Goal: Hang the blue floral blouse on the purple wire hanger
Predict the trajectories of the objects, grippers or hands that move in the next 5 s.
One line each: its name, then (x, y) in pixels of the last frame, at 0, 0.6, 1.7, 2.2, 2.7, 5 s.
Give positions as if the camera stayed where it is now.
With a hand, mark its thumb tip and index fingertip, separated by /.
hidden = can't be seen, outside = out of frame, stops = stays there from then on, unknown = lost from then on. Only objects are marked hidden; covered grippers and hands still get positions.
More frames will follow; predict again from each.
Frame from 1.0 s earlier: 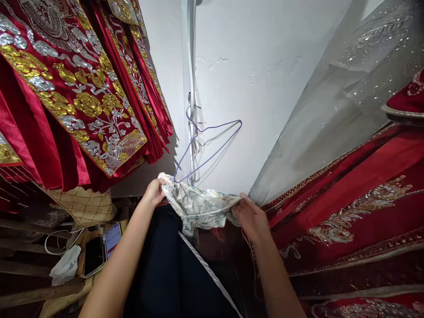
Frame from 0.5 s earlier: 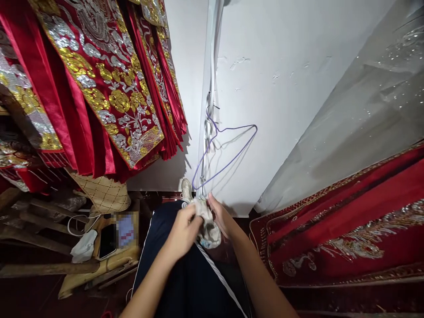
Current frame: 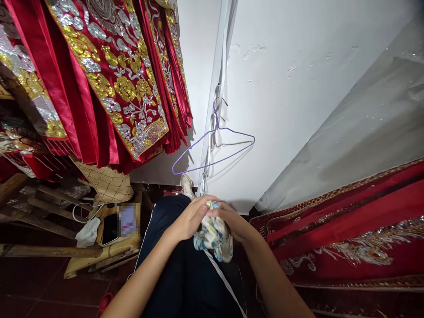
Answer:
blue floral blouse: (214, 234) (205, 191) (213, 187) (220, 186) (215, 183) (196, 183)
purple wire hanger: (215, 145) (215, 145) (215, 139) (210, 136) (208, 132) (212, 141)
left hand: (208, 206)/(220, 205) (188, 210)/(178, 219) (178, 153)/(189, 141) (172, 140)/(172, 138) (168, 142)/(168, 142) (194, 212)/(192, 203)
right hand: (208, 214)/(210, 213) (223, 158)/(219, 151) (249, 166)/(259, 144) (266, 154)/(261, 158) unknown

